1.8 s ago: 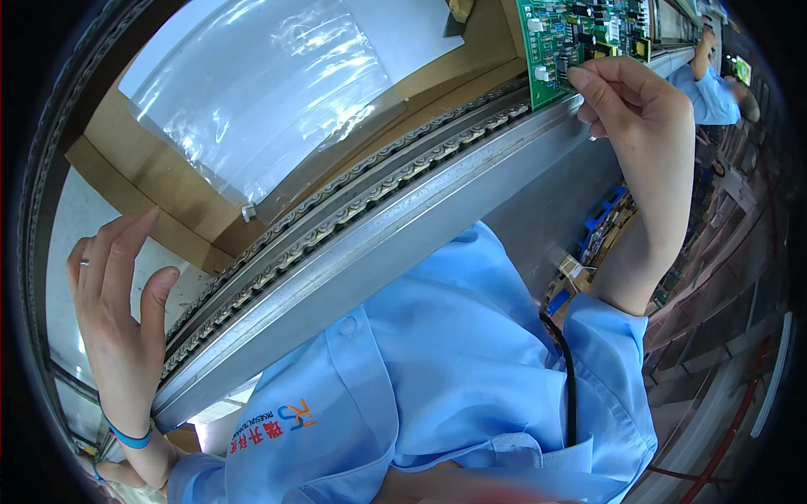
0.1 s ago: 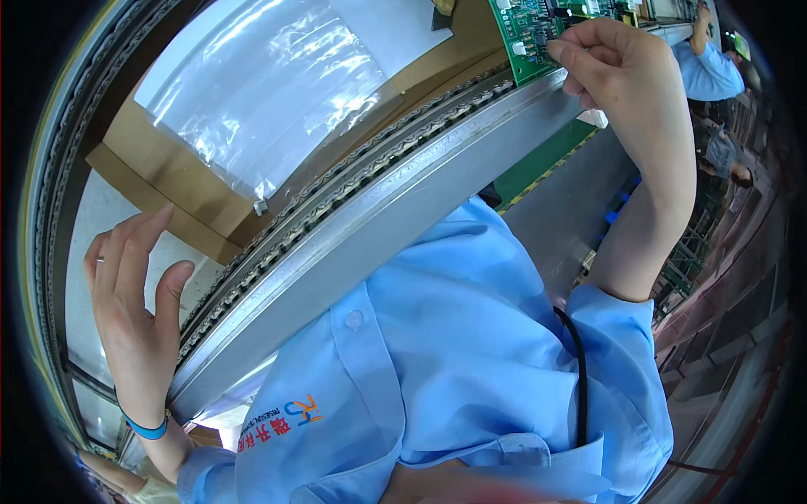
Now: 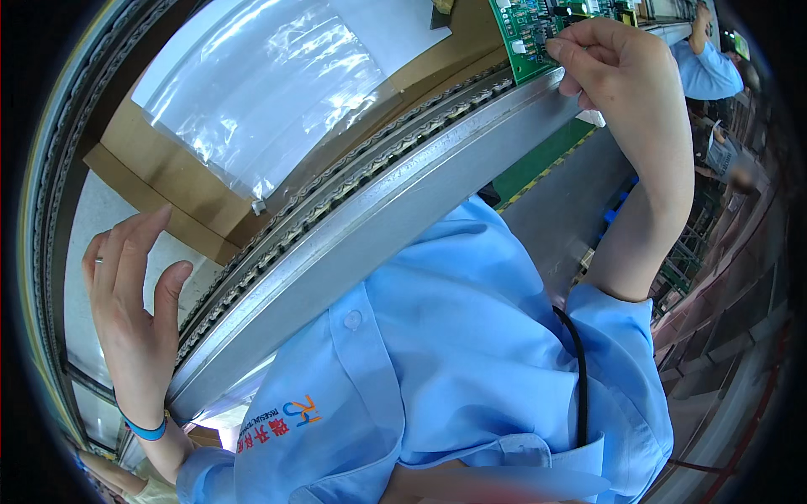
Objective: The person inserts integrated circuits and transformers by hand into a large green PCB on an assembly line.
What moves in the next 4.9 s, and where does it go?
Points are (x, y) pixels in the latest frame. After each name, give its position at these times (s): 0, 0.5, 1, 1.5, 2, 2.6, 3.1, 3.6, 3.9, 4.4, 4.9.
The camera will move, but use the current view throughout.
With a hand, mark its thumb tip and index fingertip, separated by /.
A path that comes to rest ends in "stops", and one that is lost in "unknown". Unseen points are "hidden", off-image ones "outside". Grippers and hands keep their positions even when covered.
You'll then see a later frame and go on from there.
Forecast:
large green circuit board: (555, 18) (555, 18) (555, 18) (555, 18) (555, 18) (555, 18) (555, 18) (555, 18) (555, 18) outside outside
left hand: (173, 265)/(157, 216) (168, 263)/(154, 215) (171, 267)/(153, 215) (170, 266)/(153, 218) (171, 267)/(153, 217) (171, 267)/(153, 218) (169, 265)/(153, 217) (168, 262)/(152, 214) (164, 258)/(150, 208) (143, 250)/(134, 211) (149, 235)/(137, 201)
right hand: (552, 45)/(553, 46) (556, 41)/(559, 47) (559, 45)/(561, 50) (560, 46)/(563, 52) (563, 44)/(568, 54) (563, 44)/(569, 54) (549, 44)/(554, 52) (560, 43)/(568, 50) (570, 52)/(556, 38) (532, 71)/(500, 49) (573, 16)/outside

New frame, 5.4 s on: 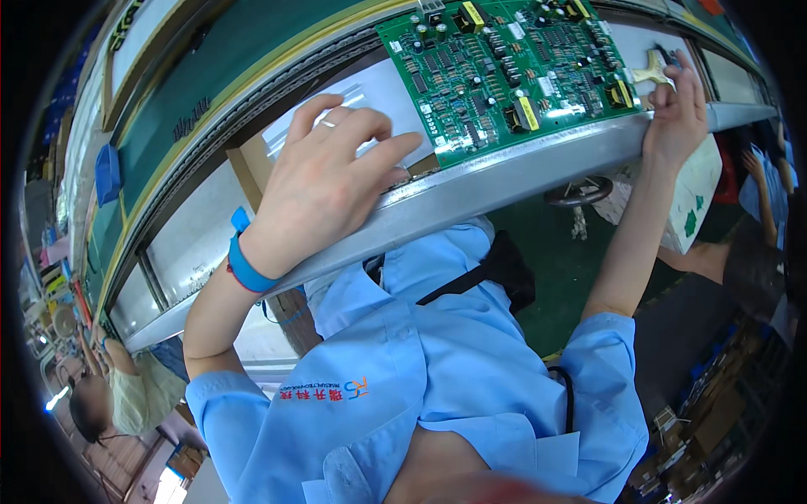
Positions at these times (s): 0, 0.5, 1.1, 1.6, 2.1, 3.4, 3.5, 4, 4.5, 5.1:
left hand: (392, 177)/(416, 143) (453, 195)/(465, 143) (428, 194)/(440, 144) (337, 172)/(336, 139) (345, 181)/(348, 156) (346, 182)/(352, 162) (345, 183)/(350, 162) (348, 187)/(352, 168) (338, 180)/(341, 162) (336, 176)/(339, 161)
right hand: (685, 75)/(676, 53) (699, 98)/(685, 68) (594, 102)/(594, 63) (664, 109)/(644, 70) (721, 135)/(691, 95) (717, 135)/(687, 94) (718, 136)/(688, 91) (690, 116)/(702, 119) (620, 93)/(627, 71) (429, 200)/(421, 160)

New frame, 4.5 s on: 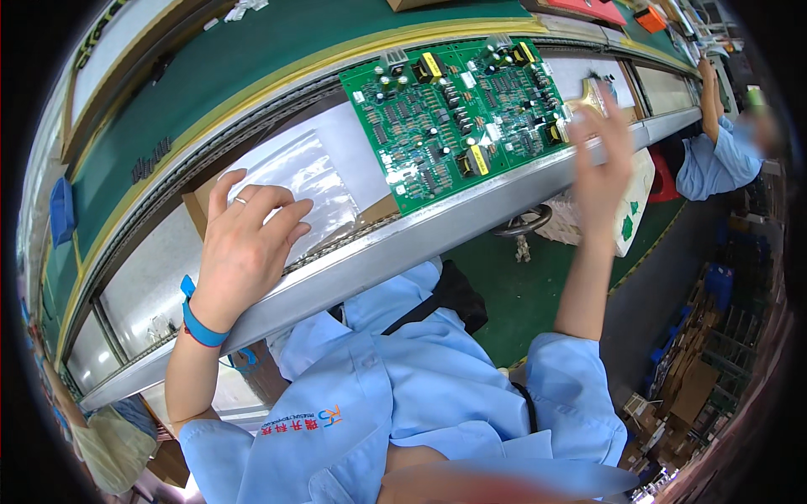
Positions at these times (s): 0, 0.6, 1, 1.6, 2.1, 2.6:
large green circuit board: (460, 116) (467, 113) (491, 112) (562, 91) (561, 103) (561, 103)
left hand: (301, 225)/(305, 208) (299, 221)/(303, 206) (298, 225)/(303, 208) (298, 228)/(302, 215) (287, 217)/(290, 202) (263, 213)/(267, 201)
right hand: (564, 132)/(572, 112) (390, 243)/(384, 205) (412, 240)/(418, 195) (511, 176)/(517, 152) (514, 172)/(518, 150) (499, 175)/(518, 149)

